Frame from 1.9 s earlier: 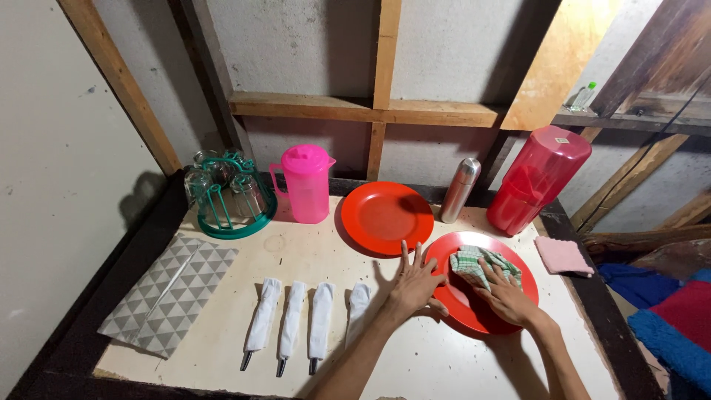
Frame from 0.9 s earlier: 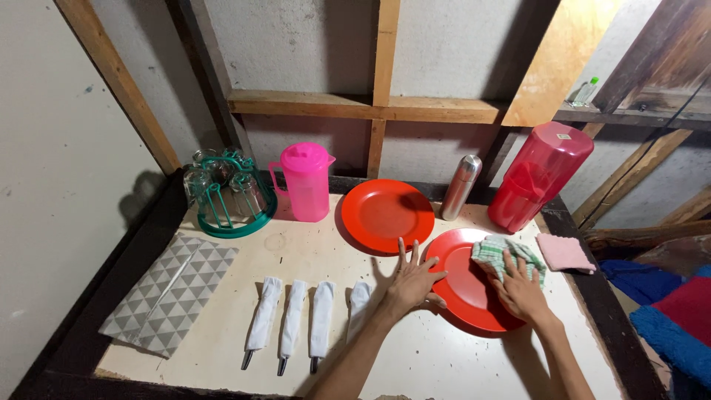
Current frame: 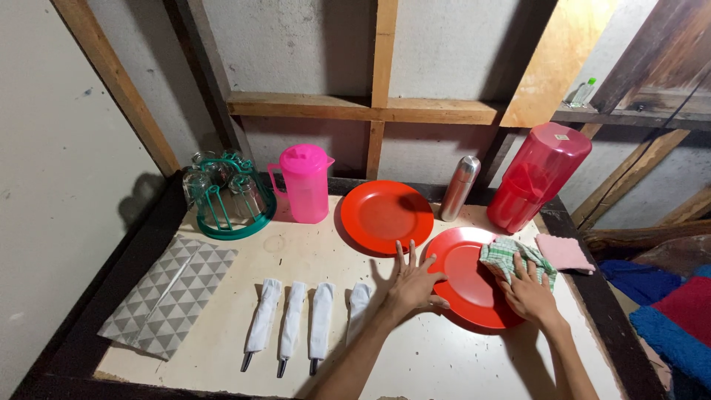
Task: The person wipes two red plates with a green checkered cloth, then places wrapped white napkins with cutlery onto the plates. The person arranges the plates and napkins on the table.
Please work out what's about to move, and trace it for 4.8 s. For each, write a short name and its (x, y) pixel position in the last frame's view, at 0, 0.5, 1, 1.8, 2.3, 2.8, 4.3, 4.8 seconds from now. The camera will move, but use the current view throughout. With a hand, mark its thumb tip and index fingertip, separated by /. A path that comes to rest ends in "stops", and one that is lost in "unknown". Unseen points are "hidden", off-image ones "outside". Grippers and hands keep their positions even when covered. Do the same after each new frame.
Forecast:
green checkered cloth: (518, 262) (501, 269) (504, 268) (497, 275) (488, 275) (485, 292) (542, 247) (556, 245)
left hand: (453, 305)/(444, 279) (453, 308)/(444, 267) (454, 305)/(446, 267) (451, 304)/(444, 263) (449, 301)/(444, 263) (450, 300)/(444, 262) (449, 309)/(461, 298) (442, 299)/(448, 304)
right hand: (503, 282)/(507, 268) (490, 291)/(487, 271) (493, 291)/(491, 272) (489, 298)/(486, 285) (486, 300)/(480, 294) (487, 318)/(481, 288) (559, 240)/(547, 247) (576, 241)/(563, 239)

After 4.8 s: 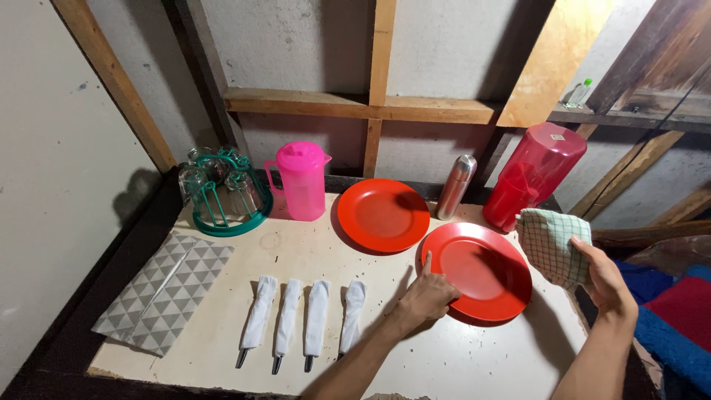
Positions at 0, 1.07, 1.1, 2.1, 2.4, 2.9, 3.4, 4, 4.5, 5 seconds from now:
red plate: (475, 271) (484, 263) (486, 263) (472, 245) (447, 239) (434, 236) (439, 240) (430, 235) stops
green checkered cloth: (553, 246) (579, 242) (583, 242) (536, 205) (486, 207) (436, 222) (453, 216) (443, 217) (443, 219) (446, 246)
left hand: (439, 298)/(445, 304) (456, 279)/(466, 274) (455, 280)/(467, 273) (425, 224)/(429, 228) (398, 216)/(399, 217) (385, 209)/(376, 215) (388, 212)/(379, 216) (378, 214)/(372, 214) (378, 216)/(375, 209) (400, 209)/(383, 199)
right hand: (574, 242)/(560, 240) (608, 240)/(586, 226) (610, 240)/(588, 223) (528, 215)/(520, 224) (474, 242)/(470, 217) (427, 258)/(415, 232) (438, 243)/(431, 220) (475, 225)/(473, 202) (475, 225)/(479, 203) (489, 225)/(488, 217)

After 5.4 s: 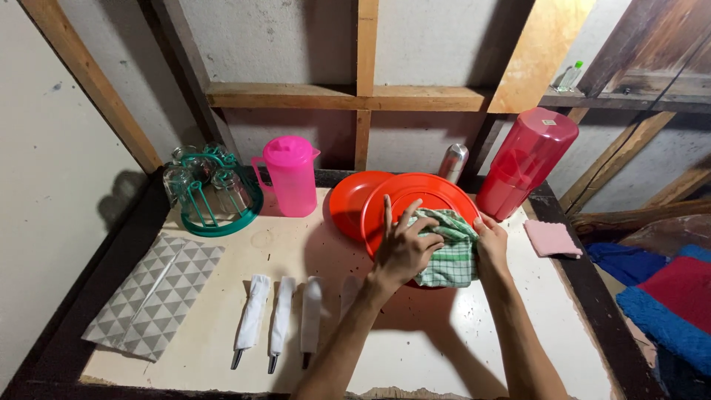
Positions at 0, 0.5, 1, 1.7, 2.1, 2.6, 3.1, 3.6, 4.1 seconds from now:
red plate: (420, 229) (428, 225) (434, 229) (431, 237) (446, 230) (487, 203) (479, 202) (458, 239) (448, 253)
green checkered cloth: (444, 246) (445, 235) (414, 212) (400, 202) (407, 202) (446, 219) (449, 223) (432, 215) (434, 216)
left hand: (445, 241)/(438, 242) (454, 257)/(439, 228) (420, 223)/(415, 210) (417, 219)/(399, 200) (420, 212)/(402, 192) (456, 243)/(442, 216) (461, 250)/(445, 231) (438, 237)/(429, 208) (438, 237)/(430, 210)
right hand: (479, 218)/(479, 213) (491, 216)/(487, 212) (493, 212)/(487, 208) (485, 205)/(473, 216) (510, 201)/(496, 214) (559, 201)/(540, 210) (549, 197)/(528, 209) (513, 202)/(505, 222) (501, 208)/(491, 223)

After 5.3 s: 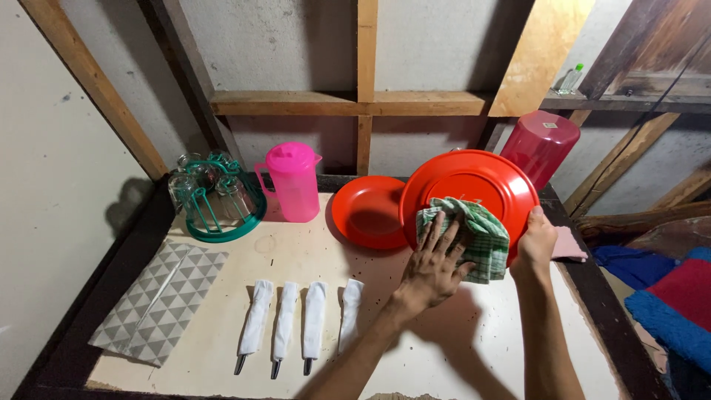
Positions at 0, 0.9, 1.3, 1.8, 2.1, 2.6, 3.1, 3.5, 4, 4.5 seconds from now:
red plate: (470, 212) (445, 240) (468, 223) (479, 210) (459, 226) (441, 243) stops
green checkered cloth: (465, 237) (436, 215) (433, 212) (470, 235) (461, 230) (440, 224) (427, 230) (427, 231) (428, 224) (433, 214)
left hand: (476, 262)/(468, 238) (444, 238)/(430, 216) (440, 226)/(424, 198) (482, 264)/(471, 240) (471, 254)/(457, 236) (424, 216)/(414, 195) (414, 218)/(385, 208) (415, 219)/(384, 203) (412, 214)/(379, 202) (387, 200)/(378, 217)
right hand: (540, 205)/(525, 211) (506, 206)/(496, 220) (535, 197)/(523, 211) (550, 199)/(532, 216) (525, 200)/(514, 212) (497, 210)/(486, 217) (495, 211)/(485, 219) (501, 212)/(495, 210) (431, 237)/(430, 210) (437, 230)/(455, 207)

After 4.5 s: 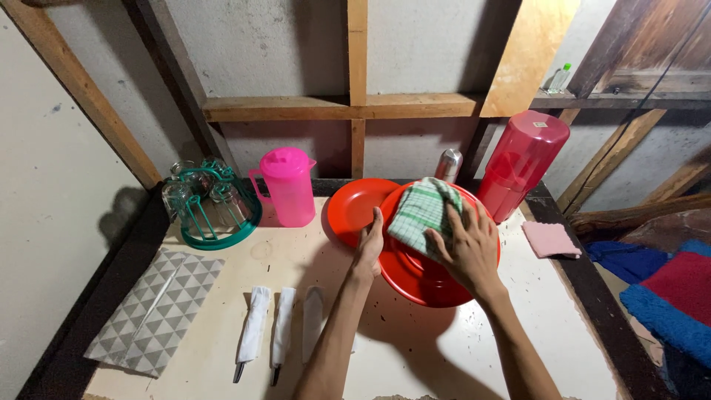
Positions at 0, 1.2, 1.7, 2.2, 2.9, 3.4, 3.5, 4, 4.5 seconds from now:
red plate: (437, 243) (417, 219) (426, 222) (431, 229) (443, 230) (481, 249) (488, 254) (485, 264) (471, 289)
green checkered cloth: (425, 216) (504, 204) (558, 223) (550, 277) (547, 283) stops
left hand: (380, 203)/(372, 220) (353, 198)/(355, 205) (358, 206)/(367, 208) (367, 207)/(376, 211) (391, 213)/(387, 240) (442, 261)/(429, 266) (445, 272)/(436, 268) (450, 293)/(448, 264) (420, 250)/(411, 238)
right hand: (429, 231)/(447, 208) (497, 209)/(502, 208) (572, 221)/(564, 209) (560, 266)/(555, 267) (555, 236)/(539, 237) (539, 219)/(515, 239) (533, 231)/(517, 246) (530, 249)/(521, 242) (511, 258)/(504, 251)

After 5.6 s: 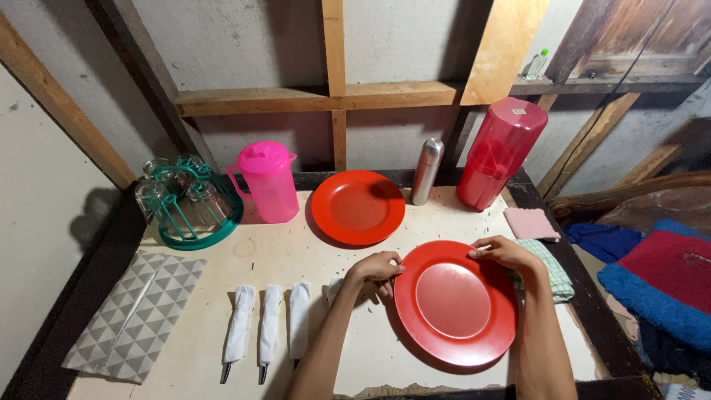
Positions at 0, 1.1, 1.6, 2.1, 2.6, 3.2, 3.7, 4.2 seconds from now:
cutlery wrapped in white napkin: (333, 293) (333, 293) (333, 293) (333, 293) (333, 293) (313, 305) (318, 293) (386, 263)
left hand: (400, 267)/(398, 268) (393, 278)/(387, 289) (391, 282)/(385, 292) (380, 281)/(378, 290) (322, 269)/(323, 264) (330, 285)/(337, 279) (332, 279)/(333, 277) (389, 247)/(391, 243)
right hand: (473, 255)/(470, 253) (455, 257)/(458, 260) (454, 260)/(458, 263) (457, 262)/(459, 258) (444, 267)/(428, 255) (350, 354)/(328, 330) (346, 350)/(337, 334) (397, 293)/(384, 291)

